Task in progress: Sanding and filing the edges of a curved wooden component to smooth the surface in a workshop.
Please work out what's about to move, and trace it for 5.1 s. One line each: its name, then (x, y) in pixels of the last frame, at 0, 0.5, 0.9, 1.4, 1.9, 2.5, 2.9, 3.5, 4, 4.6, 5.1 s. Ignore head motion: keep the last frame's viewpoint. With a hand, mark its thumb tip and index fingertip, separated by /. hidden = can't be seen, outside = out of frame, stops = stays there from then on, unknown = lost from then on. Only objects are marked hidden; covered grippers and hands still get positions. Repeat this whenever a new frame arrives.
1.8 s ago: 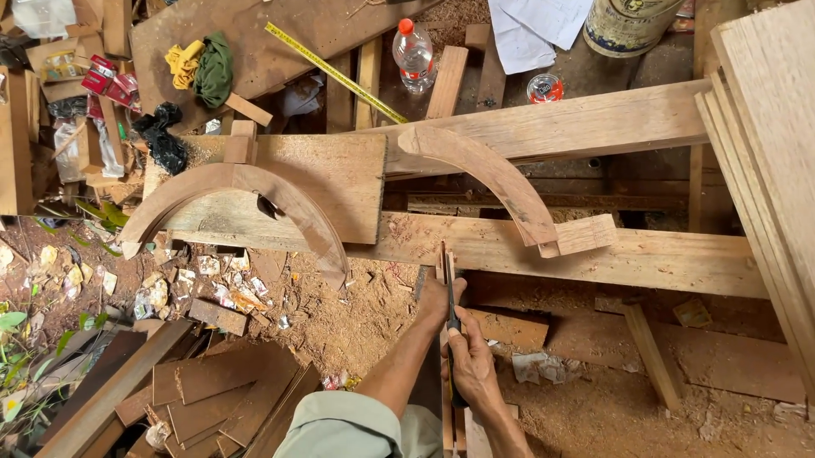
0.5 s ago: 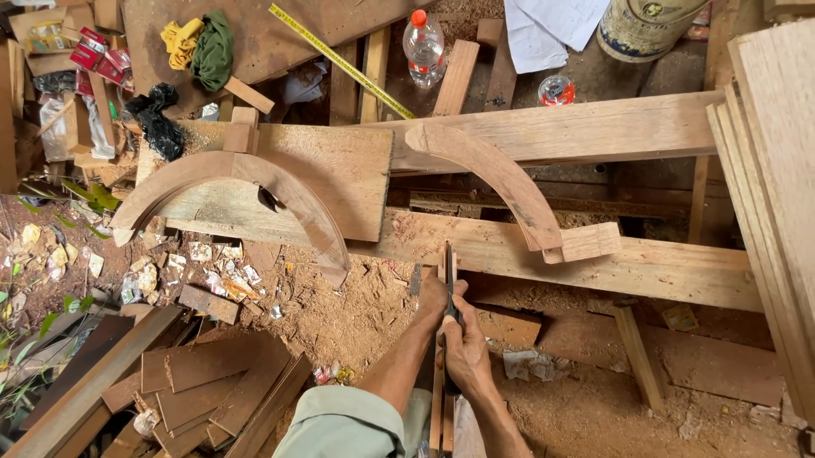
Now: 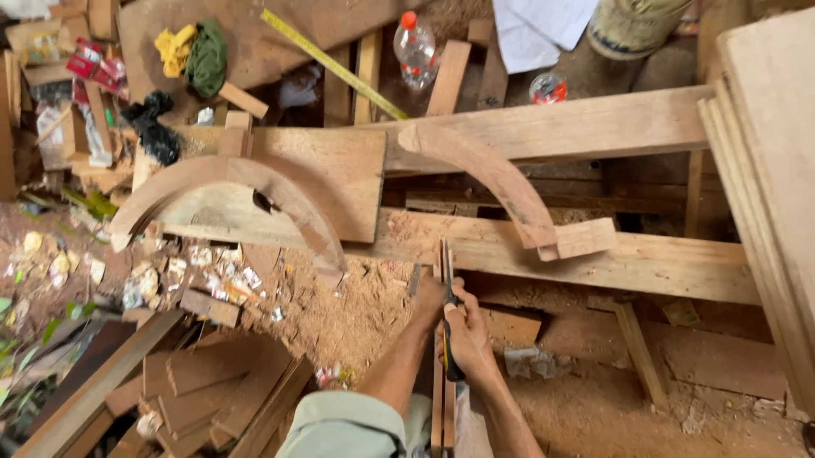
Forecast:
file with black and yellow handle: (450, 309) (448, 306) (451, 308) (490, 334) (470, 370) (458, 360) (455, 353) (451, 349) (452, 348) (451, 339) (446, 335)
curved grooved wooden piece: (439, 363) (438, 364) (437, 347) (462, 329) (448, 311) (445, 299) (443, 295) stops
left hand: (458, 282)/(446, 269) (452, 282)/(440, 269) (448, 287)/(448, 285) (455, 290)/(458, 287) (459, 285)/(430, 267) (457, 285)/(444, 277) (455, 285)/(442, 275) (457, 285)/(443, 277) (454, 284)/(444, 281) (457, 283)/(440, 274) (453, 284)/(437, 274)
right hand: (452, 307)/(450, 289) (449, 308)/(448, 286) (454, 313)/(453, 290) (484, 340)/(493, 317) (473, 380)/(476, 352) (461, 373)/(462, 346) (458, 369)/(458, 342) (454, 361)/(454, 336) (457, 363)/(455, 340) (454, 348)/(452, 326) (447, 342)/(446, 320)

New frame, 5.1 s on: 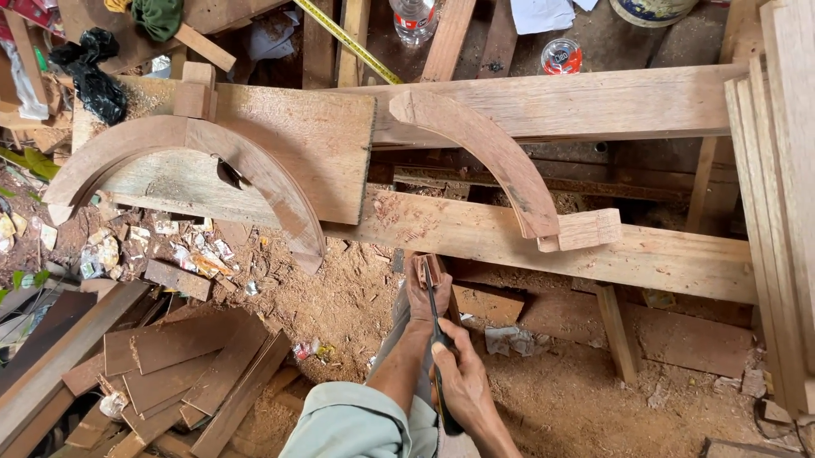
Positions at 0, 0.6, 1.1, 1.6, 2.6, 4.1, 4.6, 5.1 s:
file with black and yellow handle: (438, 335) (485, 399) outside outside outside (662, 172) stops
curved grooved wooden piece: (428, 280) (454, 345) (490, 408) outside outside (520, 284) (503, 310) (516, 304)
left hand: (444, 271)/(427, 260) (477, 329)/(468, 303) (501, 375)/(487, 355) outside/(497, 439) outside/(440, 416) unknown
right hand: (440, 344)/(438, 317) (477, 436)/(473, 399) unknown

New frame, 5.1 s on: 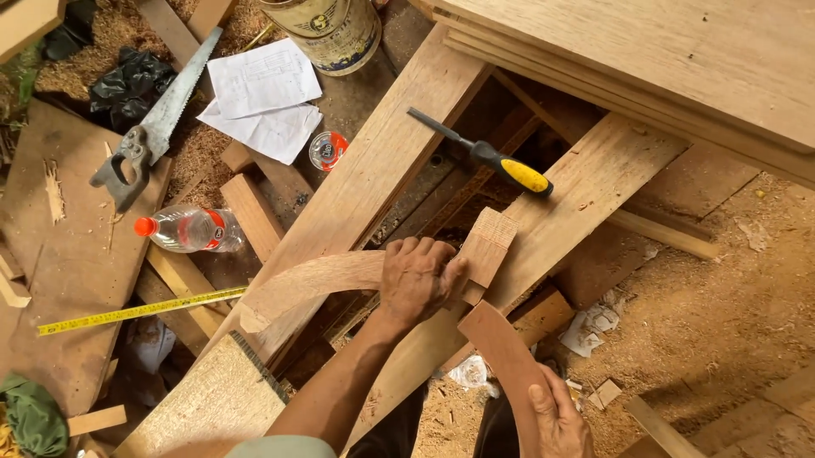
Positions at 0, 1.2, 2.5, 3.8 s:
curved grooved wooden piece: (516, 369) (525, 361) (536, 335) (524, 347)
left hand: (469, 263)/(450, 256) (486, 259)/(490, 224) (482, 259)/(485, 224) (488, 263)/(485, 229)
right hand: (537, 387)/(541, 366) (547, 376)/(554, 352) (550, 343)/(550, 317) (525, 388)/(535, 327)

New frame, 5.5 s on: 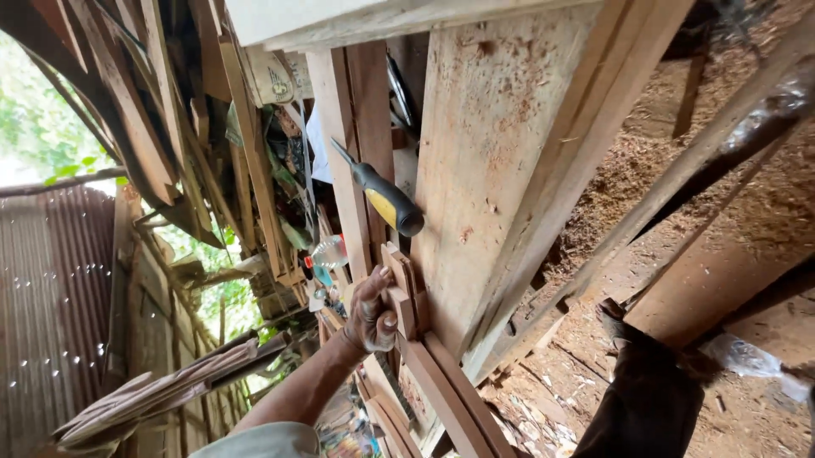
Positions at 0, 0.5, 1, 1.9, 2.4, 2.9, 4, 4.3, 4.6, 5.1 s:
file with black and yellow handle: (372, 182) (372, 182) (372, 182) (372, 182) (372, 182) (372, 182) outside outside outside outside
curved grooved wooden piece: hidden hidden (563, 369) outside outside outside outside outside outside outside
left hand: (383, 318)/(387, 271) (389, 313)/(395, 263) (390, 336)/(397, 287) (313, 398)/(301, 362) outside outside outside/(453, 457) outside/(441, 446) outside outside/(423, 443)

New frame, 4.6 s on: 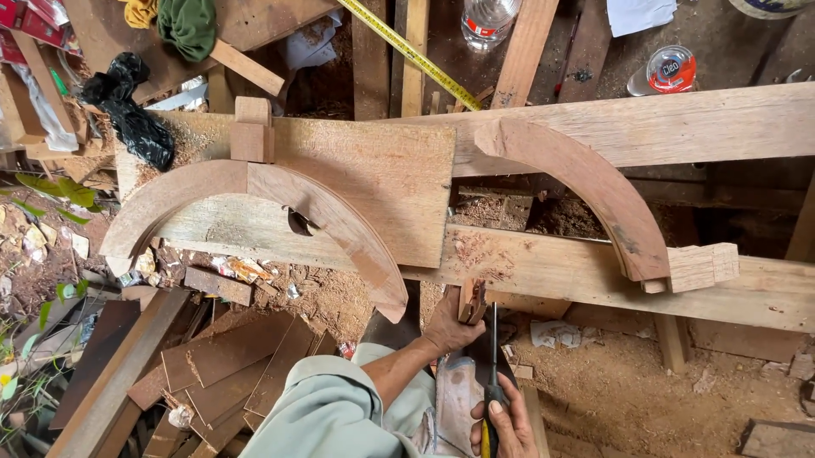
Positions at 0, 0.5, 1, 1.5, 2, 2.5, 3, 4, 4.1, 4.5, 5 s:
file with black and yellow handle: (493, 388) (482, 402) (476, 397) (475, 389) (468, 381) (465, 370) (476, 390) (468, 365) (469, 363) (473, 383) (470, 363)
left hand: (481, 319)/(474, 305) (487, 323)/(482, 288) (490, 321)/(478, 290) (483, 320)/(480, 288) (479, 321)/(473, 281) (478, 321)/(473, 281) (485, 320)/(477, 299) (481, 321)/(471, 287) (485, 321)/(475, 296) (483, 320)/(477, 288) (489, 322)/(478, 305)
right hand: (495, 405)/(498, 374) (489, 418)/(488, 388) (484, 409)/(483, 377) (480, 398)/(479, 372) (470, 385)/(469, 364) (465, 370)/(467, 350) (483, 396)/(480, 371) (468, 364)/(468, 346) (472, 367)/(472, 345) (476, 381)/(473, 359) (470, 362)/(469, 345)

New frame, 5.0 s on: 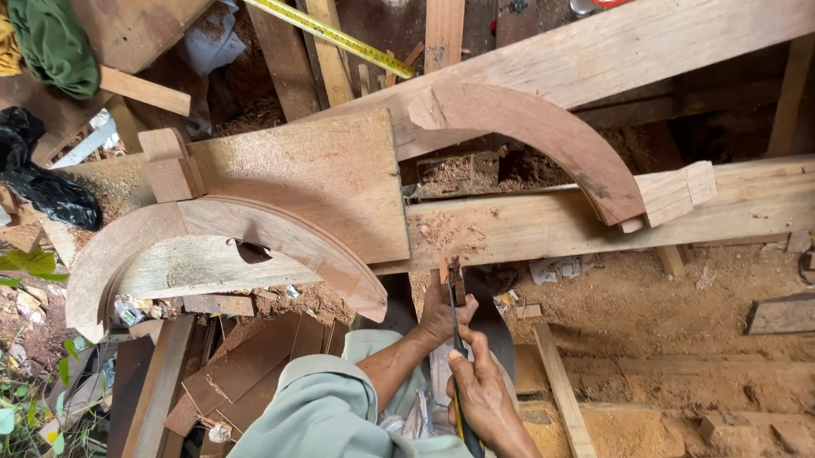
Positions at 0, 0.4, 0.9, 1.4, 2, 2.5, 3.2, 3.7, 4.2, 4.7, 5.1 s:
file with black and yellow handle: (458, 347) (463, 359) (458, 347) (458, 355) (457, 338) (458, 346) (460, 348) (467, 360) (460, 348) (478, 366) (474, 365)
left hand: (473, 295)/(458, 281) (471, 294)/(454, 267) (471, 294)/(456, 280) (470, 296)/(458, 278) (474, 296)/(458, 274) (467, 293)/(456, 252) (472, 296)/(457, 266) (469, 294)/(454, 274) (469, 299)/(458, 276) (469, 297)/(458, 280) (471, 298)/(457, 283)
right hand: (454, 352)/(452, 332) (460, 369)/(458, 341) (454, 352)/(454, 328) (455, 359)/(455, 333) (453, 343)/(450, 319) (455, 351)/(453, 327) (457, 350)/(453, 328) (468, 361)/(460, 339) (458, 345)/(450, 331) (471, 395)/(480, 346) (467, 394)/(481, 348)

